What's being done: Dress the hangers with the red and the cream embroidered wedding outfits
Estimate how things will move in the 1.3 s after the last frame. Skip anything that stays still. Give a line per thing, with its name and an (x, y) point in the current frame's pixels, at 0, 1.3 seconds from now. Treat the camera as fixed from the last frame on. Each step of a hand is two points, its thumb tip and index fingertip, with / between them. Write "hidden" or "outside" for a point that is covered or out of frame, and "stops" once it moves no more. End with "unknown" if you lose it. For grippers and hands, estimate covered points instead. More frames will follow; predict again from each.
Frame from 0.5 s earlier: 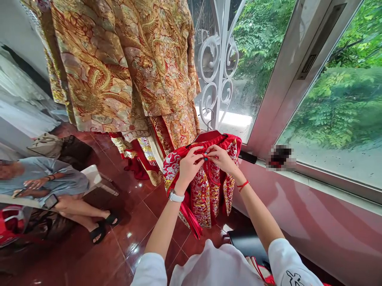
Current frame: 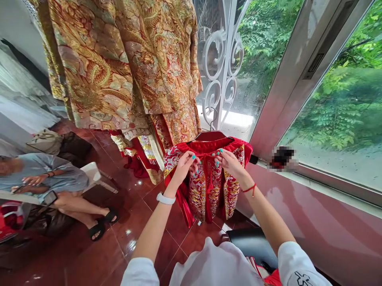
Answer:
red embroidered jacket: (240, 153) (250, 161)
left hand: (193, 157)/(194, 159) (174, 152)/(170, 151)
right hand: (220, 150)/(216, 157) (251, 138)/(251, 136)

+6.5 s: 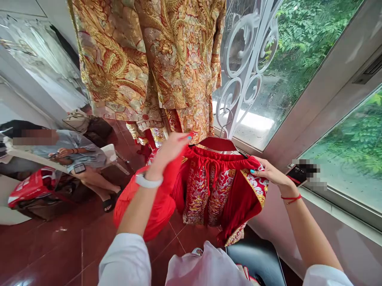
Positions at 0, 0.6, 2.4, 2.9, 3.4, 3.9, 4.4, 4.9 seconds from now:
red embroidered jacket: (152, 199) (189, 187) (191, 207) (211, 205) (210, 194) (199, 180) (214, 185) (213, 179)
left hand: (197, 141)/(196, 139) (204, 181)/(209, 172) (178, 154)/(175, 154) (189, 160)/(190, 154) unknown

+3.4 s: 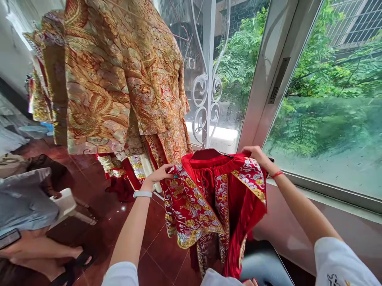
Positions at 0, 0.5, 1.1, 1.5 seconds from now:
red embroidered jacket: (203, 203) (190, 192) (204, 192) (202, 189)
right hand: (240, 155)/(241, 156) (242, 178)/(235, 162) (207, 197)/(209, 180) (217, 189)/(219, 191)

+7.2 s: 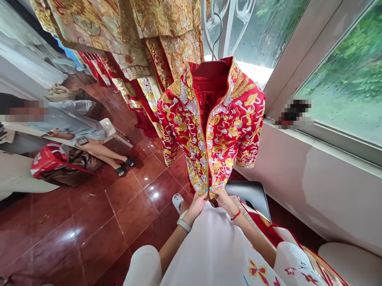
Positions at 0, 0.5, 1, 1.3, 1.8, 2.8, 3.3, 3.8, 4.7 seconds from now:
red embroidered jacket: (210, 130) (210, 129) (209, 128) (207, 127) (208, 127) (204, 127) (206, 123) (208, 118) (208, 118)
left hand: (208, 192)/(206, 186) (208, 189)/(206, 184) (206, 187)/(203, 188) (208, 186)/(206, 186) (207, 186)/(205, 185) (202, 182)/(198, 183) unknown
right hand: (209, 189)/(209, 182) (209, 186)/(208, 180) (216, 181)/(218, 182) (208, 184)/(208, 188) (207, 184)/(210, 189) (206, 128)/(209, 134) (251, 91)/(255, 87) (261, 81)/(255, 87) (207, 110)/(205, 104)

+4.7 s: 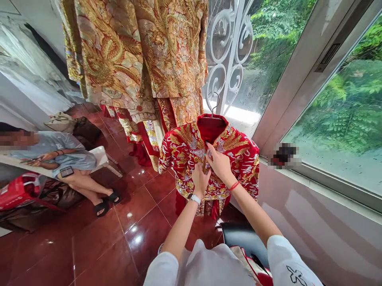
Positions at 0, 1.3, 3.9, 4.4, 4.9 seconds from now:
red embroidered jacket: (209, 161) (198, 176) (205, 166) stops
left hand: (209, 171)/(203, 165) (207, 177)/(207, 178) (179, 189)/(175, 187) unknown

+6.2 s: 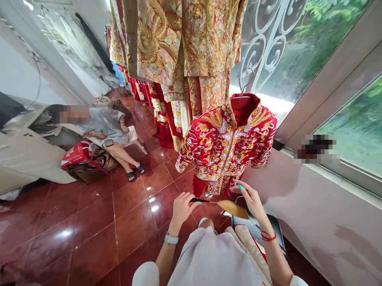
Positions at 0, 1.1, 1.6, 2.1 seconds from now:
wooden hanger with black arms: (233, 209) (235, 98) (233, 106) (235, 105)
left hand: (199, 199)/(195, 202) (202, 107)/(197, 116) (205, 122)/(198, 119) (201, 120)/(197, 117)
right hand: (240, 185)/(232, 181) (259, 43)/(258, 41) (245, 100)/(247, 91) (244, 107)/(246, 95)

